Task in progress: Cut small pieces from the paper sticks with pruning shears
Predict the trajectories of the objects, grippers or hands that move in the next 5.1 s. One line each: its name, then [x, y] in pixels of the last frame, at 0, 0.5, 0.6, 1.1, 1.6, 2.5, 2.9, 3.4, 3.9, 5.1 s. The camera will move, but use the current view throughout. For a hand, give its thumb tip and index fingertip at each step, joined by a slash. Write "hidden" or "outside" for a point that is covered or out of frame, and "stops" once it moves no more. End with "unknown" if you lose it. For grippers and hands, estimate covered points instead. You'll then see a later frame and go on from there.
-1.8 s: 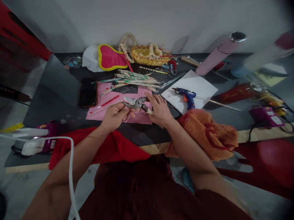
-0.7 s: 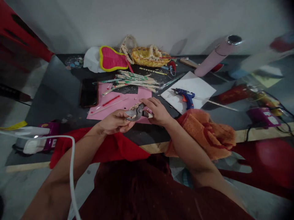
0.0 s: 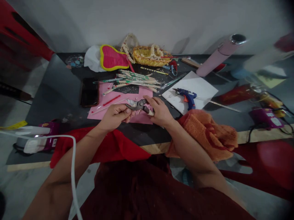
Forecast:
pruning shears: [140, 105] [141, 115] [140, 113] [139, 103] [140, 105] [140, 103] [140, 107] [140, 104] [140, 103] [140, 102]
short rolled paper stick: [128, 108] [130, 123] [129, 119] [128, 106] [128, 107] [128, 105] [128, 109] [128, 107] [128, 106] [127, 105]
left hand: [132, 111]/[133, 116] [132, 128]/[130, 133] [132, 123]/[129, 129] [132, 107]/[131, 115] [132, 110]/[133, 116] [131, 106]/[132, 113] [133, 111]/[132, 116] [133, 110]/[135, 113] [131, 108]/[134, 114] [132, 107]/[132, 113]
right hand: [147, 113]/[143, 97] [146, 118]/[138, 104] [148, 117]/[139, 102] [147, 111]/[145, 94] [149, 113]/[142, 98] [147, 110]/[145, 95] [149, 115]/[140, 101] [149, 114]/[144, 96] stops

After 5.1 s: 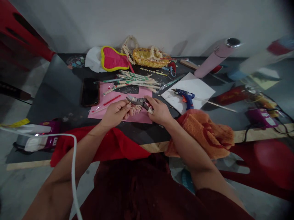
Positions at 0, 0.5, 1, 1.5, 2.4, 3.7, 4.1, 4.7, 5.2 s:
pruning shears: [141, 101] [142, 108] [140, 108] [142, 100] [140, 102] [140, 102] [141, 103] [141, 109] [141, 104]
short rolled paper stick: [128, 104] [131, 112] [129, 115] [124, 101] [128, 104] [129, 105] [129, 105] [131, 114] [130, 106]
left hand: [133, 106]/[132, 112] [135, 115]/[134, 122] [132, 116]/[130, 123] [125, 105]/[126, 109] [133, 106]/[133, 111] [132, 107]/[133, 115] [133, 108]/[133, 117] [135, 115]/[134, 122] [135, 108]/[136, 113]
right hand: [147, 111]/[144, 97] [148, 111]/[144, 97] [149, 115]/[142, 97] [148, 107]/[149, 106] [148, 111]/[145, 103] [145, 111]/[145, 95] [149, 108]/[145, 97] [148, 113]/[142, 99] [149, 113]/[144, 99]

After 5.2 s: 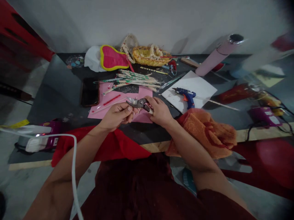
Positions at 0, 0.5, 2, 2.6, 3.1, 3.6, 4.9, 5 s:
pruning shears: [141, 104] [140, 103] [153, 93] [153, 89] [144, 99] [140, 100] stops
short rolled paper stick: [130, 106] [129, 105] [134, 106] [133, 104] [125, 95] [122, 94] [125, 101] [125, 101]
left hand: [134, 108]/[136, 113] [134, 107]/[135, 113] [135, 108]/[133, 108] [134, 106]/[133, 107] [127, 98]/[126, 99] [125, 95]/[125, 97] [129, 102]/[128, 105] [130, 103]/[129, 105]
right hand: [149, 112]/[144, 99] [148, 111]/[144, 94] [152, 103]/[159, 92] [151, 99]/[156, 93] [147, 107]/[146, 102] [144, 111]/[143, 104] [141, 112]/[144, 95] [143, 113]/[143, 95]

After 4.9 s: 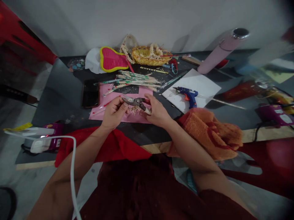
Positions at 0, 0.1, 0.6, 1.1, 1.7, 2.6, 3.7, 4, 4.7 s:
short rolled paper stick: [124, 102] [124, 103] [124, 104] [125, 106] [126, 108] [126, 107] [127, 109] [127, 105] [127, 110]
left hand: [128, 103]/[128, 106] [129, 104]/[128, 106] [131, 105]/[130, 107] [130, 106]/[129, 113] [130, 108]/[130, 115] [131, 107]/[133, 112] [132, 112]/[130, 117] [133, 107]/[133, 113] [132, 113]/[132, 117]
right hand: [141, 113]/[144, 96] [143, 113]/[143, 96] [144, 112]/[144, 94] [145, 111]/[143, 101] [147, 115]/[140, 103] [148, 111]/[142, 101] [147, 113]/[142, 101] [147, 110]/[144, 97] [148, 114]/[142, 101]

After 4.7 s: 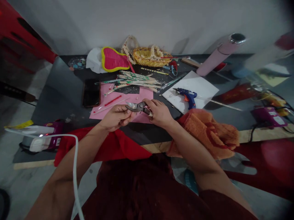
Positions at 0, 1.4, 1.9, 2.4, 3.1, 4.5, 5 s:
pruning shears: [141, 107] [152, 96] [146, 97] [140, 101] [139, 102] [139, 105] [142, 102]
short rolled paper stick: [129, 109] [132, 102] [126, 97] [127, 102] [127, 102] [127, 106] [130, 106]
left hand: [134, 112]/[133, 117] [134, 105]/[131, 105] [129, 99]/[128, 100] [131, 103]/[132, 103] [132, 104]/[131, 105] [134, 107]/[132, 112] [134, 107]/[133, 112]
right hand: [149, 114]/[142, 101] [151, 103]/[157, 93] [148, 106]/[148, 102] [145, 112]/[144, 103] [143, 112]/[142, 104] [146, 112]/[143, 101] [149, 109]/[147, 98]

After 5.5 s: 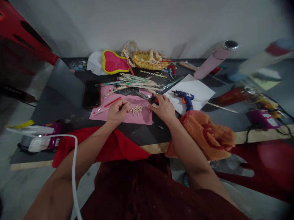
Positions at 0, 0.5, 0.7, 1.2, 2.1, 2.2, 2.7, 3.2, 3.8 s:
pruning shears: [151, 98] [149, 99] [144, 98] [148, 100] [155, 103] stops
left hand: [129, 104]/[129, 106] [126, 103]/[127, 107] [126, 103]/[127, 107] [124, 99]/[127, 102] [125, 99]/[126, 102] [127, 100]/[128, 102] [137, 110]/[134, 105] [136, 109]/[134, 104] [137, 112]/[136, 107]
right hand: [149, 106]/[154, 95] [153, 102]/[155, 96] [145, 100]/[144, 95] [122, 76]/[121, 72] [137, 89]/[137, 90] [139, 99]/[138, 99] [140, 108]/[137, 103] [138, 111]/[136, 105] [140, 109]/[138, 110]

